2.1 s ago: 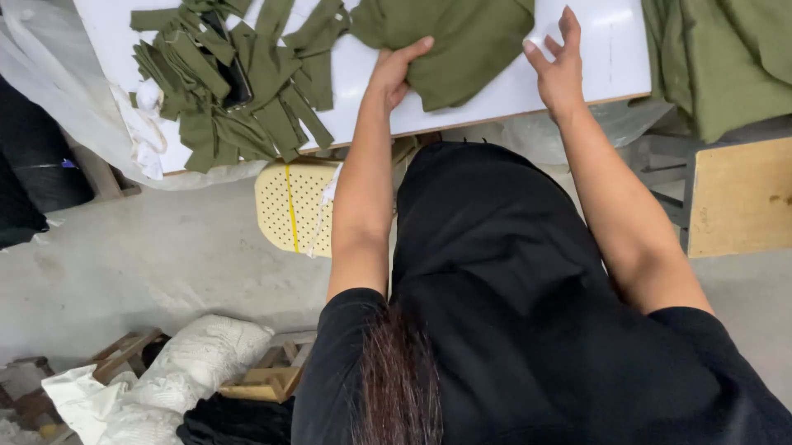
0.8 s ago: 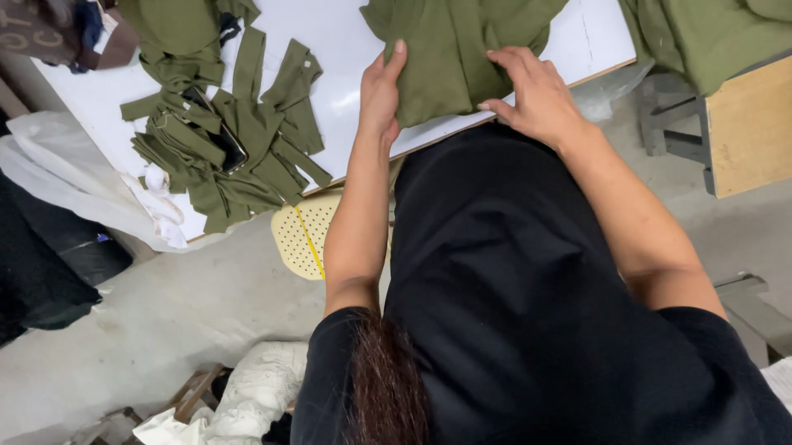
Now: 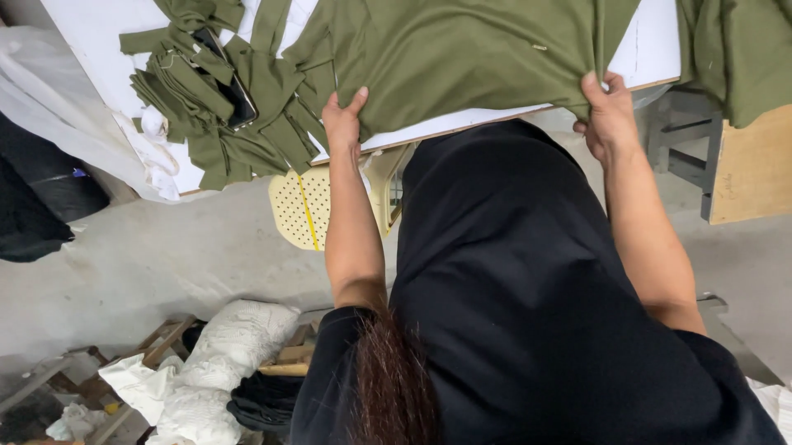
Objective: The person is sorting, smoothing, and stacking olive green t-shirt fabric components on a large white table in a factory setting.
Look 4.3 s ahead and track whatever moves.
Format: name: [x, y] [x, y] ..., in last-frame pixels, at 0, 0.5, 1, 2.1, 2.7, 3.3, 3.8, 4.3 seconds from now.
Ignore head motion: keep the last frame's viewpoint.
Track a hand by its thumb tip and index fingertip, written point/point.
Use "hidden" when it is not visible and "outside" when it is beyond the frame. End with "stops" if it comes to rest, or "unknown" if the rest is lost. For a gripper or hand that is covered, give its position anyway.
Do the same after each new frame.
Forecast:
olive green t-shirt: [470, 56] [491, 55] [499, 43] outside outside [782, 64] stops
left hand: [361, 85]/[352, 82] [365, 95]/[329, 89] [333, 58]/[319, 39] outside outside [556, 45]/outside [442, 11]/[417, 7] [492, 34]/[484, 34]
right hand: [589, 71]/[596, 75] [638, 73]/[622, 41] [612, 81]/[609, 73] outside outside [683, 33]/outside [630, 4]/outside [613, 30]/[589, 25]

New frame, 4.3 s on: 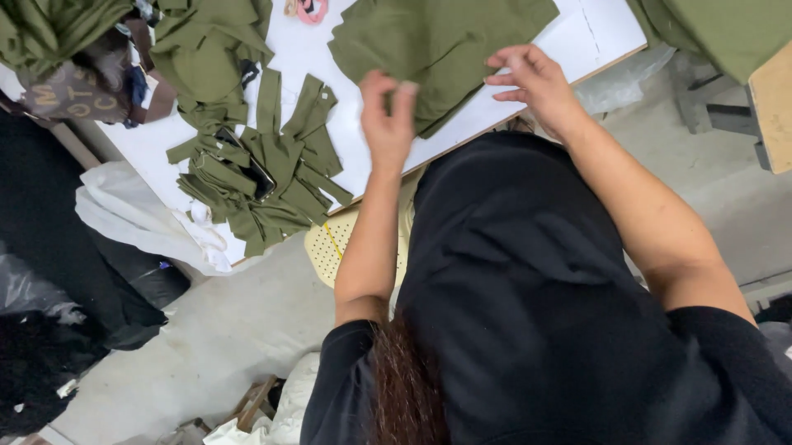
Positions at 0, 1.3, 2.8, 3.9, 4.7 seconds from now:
olive green t-shirt: hidden [510, 107] [477, 73] [463, 86] [485, 76]
left hand: [412, 92]/[407, 93] [397, 99]/[396, 91] [398, 176]/[399, 174] [372, 104]/[374, 103] [472, 72]/[467, 76]
right hand: [514, 57]/[500, 56] [588, 116]/[578, 97] unknown

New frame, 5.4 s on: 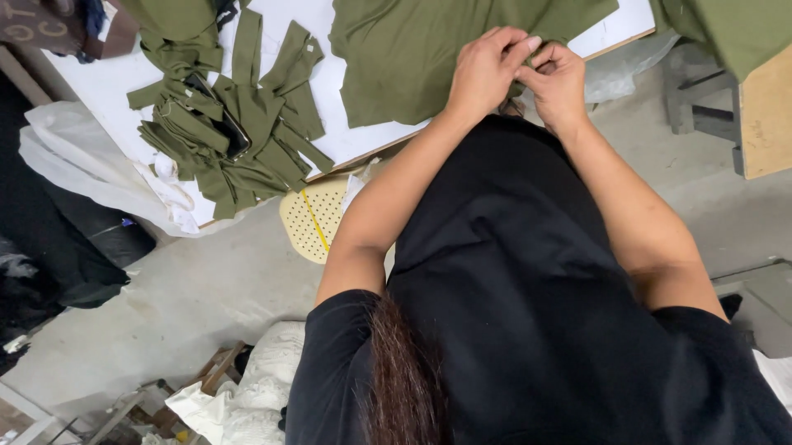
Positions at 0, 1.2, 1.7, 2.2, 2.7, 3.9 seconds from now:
olive green t-shirt: [483, 31] [494, 37] [475, 52] [477, 58] [470, 53] [451, 54]
left hand: [531, 42]/[527, 50] [458, 39]/[458, 43] [385, 68]/[380, 68] [386, 85]/[381, 86] [366, 96]/[360, 103] [320, 200]/[325, 201]
right hand: [512, 66]/[536, 68] [549, 22]/[551, 46] [568, 22]/[540, 19] [580, 13]/[550, 7] [570, 18]/outside [427, 99]/[397, 61]

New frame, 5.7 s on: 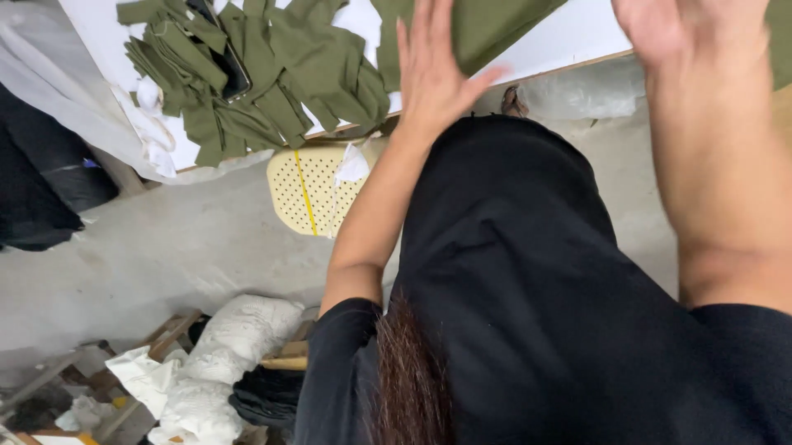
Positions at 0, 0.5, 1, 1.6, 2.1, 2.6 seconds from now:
olive green t-shirt: hidden hidden [529, 50] [527, 51] [521, 26] [499, 74]
left hand: [480, 58]/outside outside [409, 103]/[412, 96] [424, 125]/[423, 111] outside [481, 174]/[491, 178]

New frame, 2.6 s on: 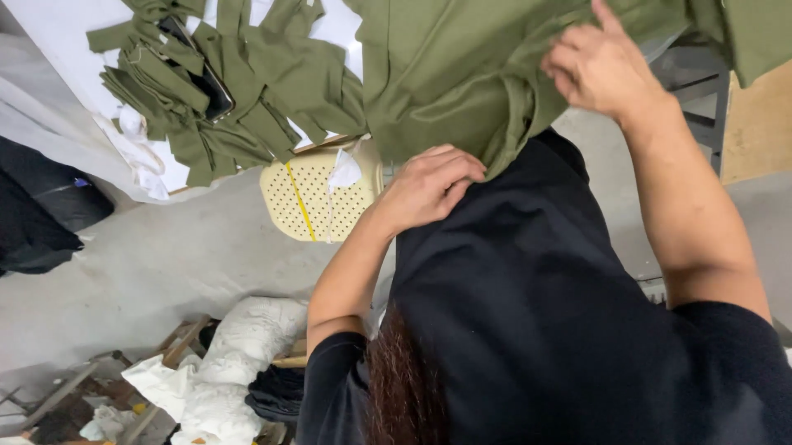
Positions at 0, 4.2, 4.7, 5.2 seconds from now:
olive green t-shirt: [483, 68] outside [614, 101] [479, 21]
left hand: [470, 177]/[481, 180] [548, 114]/[551, 108] outside outside

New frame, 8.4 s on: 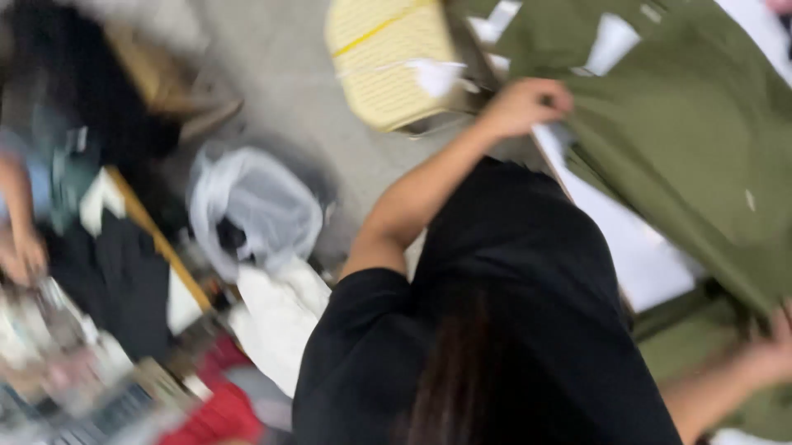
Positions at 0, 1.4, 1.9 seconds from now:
olive green t-shirt: [687, 148] [772, 229] [684, 213]
left hand: [561, 116]/[566, 112] [776, 110]/[776, 112] [702, 143]/[702, 136]
right hand: [783, 258]/outside [657, 228]/[707, 219] [718, 261]/[704, 269]

